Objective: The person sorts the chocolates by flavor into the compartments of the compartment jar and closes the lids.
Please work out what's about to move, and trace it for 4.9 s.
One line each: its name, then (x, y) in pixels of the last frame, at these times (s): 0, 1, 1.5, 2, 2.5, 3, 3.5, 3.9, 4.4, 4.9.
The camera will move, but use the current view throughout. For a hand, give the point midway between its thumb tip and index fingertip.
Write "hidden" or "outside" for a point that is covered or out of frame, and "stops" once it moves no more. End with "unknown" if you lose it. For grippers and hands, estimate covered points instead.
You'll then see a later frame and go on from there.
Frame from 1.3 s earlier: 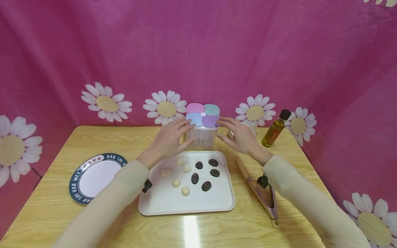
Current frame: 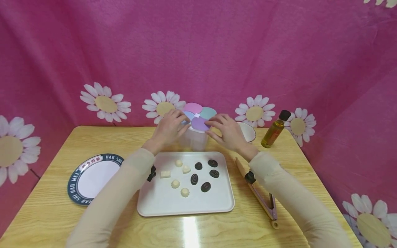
left hand: (193, 124) (190, 128) (193, 128) (193, 128) (193, 126) (191, 119) (191, 114) stops
right hand: (208, 127) (200, 128) (198, 127) (197, 127) (199, 124) (203, 120) (204, 115) (205, 112) (227, 128) (252, 163)

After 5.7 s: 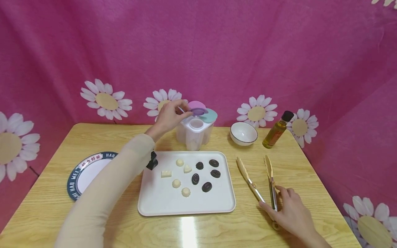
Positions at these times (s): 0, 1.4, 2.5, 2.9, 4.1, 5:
metal tongs with yellow tips: (263, 188) (265, 179) (250, 175) (248, 180) (244, 178) (233, 134)
oval dark chocolate: (215, 174) (215, 174) (215, 174) (215, 174) (214, 170) (202, 124)
right hand: (267, 191) (271, 181) (258, 178) (259, 183) (256, 181) (245, 140)

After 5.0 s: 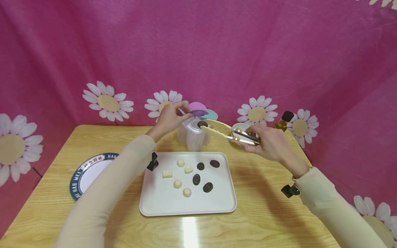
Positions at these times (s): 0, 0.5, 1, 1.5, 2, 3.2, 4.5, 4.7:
metal tongs with yellow tips: (233, 134) (230, 131) (239, 140) (245, 165) (244, 170) (242, 150) (240, 140) (244, 154)
oval dark chocolate: (202, 125) (197, 126) (194, 145) (194, 145) (194, 145) (194, 145) hidden hidden
oval dark chocolate: (215, 163) (215, 163) (215, 163) (215, 163) (215, 163) (211, 140) hidden hidden
right hand: (245, 140) (241, 136) (252, 146) (258, 168) (254, 172) (253, 154) (252, 144) (255, 156)

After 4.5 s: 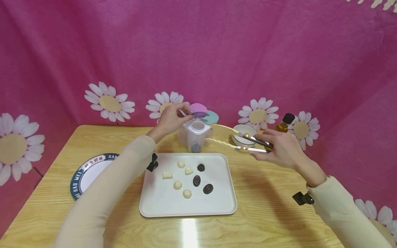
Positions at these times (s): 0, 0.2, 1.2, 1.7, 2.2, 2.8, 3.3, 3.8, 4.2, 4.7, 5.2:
metal tongs with yellow tips: (241, 141) (245, 156) (238, 192) (237, 191) (236, 160) (231, 131) (230, 130) (237, 145) (235, 161) (230, 171) (228, 171)
oval dark chocolate: (208, 189) (208, 189) (208, 189) (207, 186) (203, 154) (201, 124) hidden hidden hidden hidden hidden
right hand: (253, 145) (255, 158) (248, 193) (249, 191) (246, 162) (242, 135) (240, 134) (249, 149) (245, 162) (239, 171) (237, 173)

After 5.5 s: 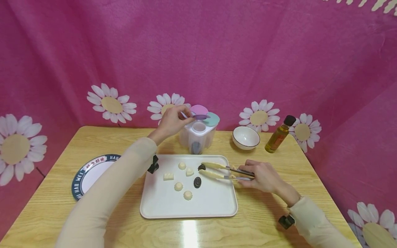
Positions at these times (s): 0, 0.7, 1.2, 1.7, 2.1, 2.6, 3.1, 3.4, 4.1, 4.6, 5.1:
metal tongs with yellow tips: (229, 173) (235, 147) (230, 135) (229, 134) (234, 139) (241, 159) (234, 182) (230, 185) (227, 185) (232, 162) (233, 138)
small round dark chocolate: (202, 167) (204, 138) (200, 126) hidden hidden hidden hidden hidden hidden hidden hidden
oval dark chocolate: (197, 182) (197, 182) (197, 182) (197, 182) (197, 182) (197, 182) (197, 182) (197, 182) (197, 182) (202, 154) (203, 128)
right hand: (239, 174) (244, 151) (242, 139) (241, 137) (247, 143) (252, 161) (246, 182) (241, 186) (237, 185) (243, 164) (243, 142)

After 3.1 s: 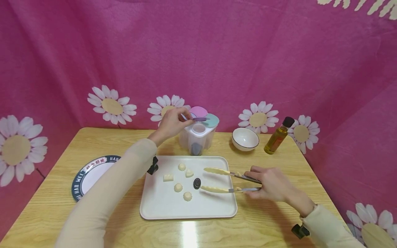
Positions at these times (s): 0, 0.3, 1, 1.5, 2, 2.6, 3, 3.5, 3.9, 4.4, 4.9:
metal tongs with yellow tips: (234, 183) (230, 186) (226, 186) (232, 163) (232, 140) (230, 137) (237, 142) (255, 163) (267, 176) (274, 179) (273, 180)
oval dark chocolate: (197, 183) (197, 183) (197, 182) (201, 155) (202, 129) hidden hidden hidden hidden hidden hidden
right hand: (245, 183) (241, 186) (237, 185) (242, 165) (242, 143) (240, 141) (248, 147) (264, 166) (276, 181) (282, 183) (280, 185)

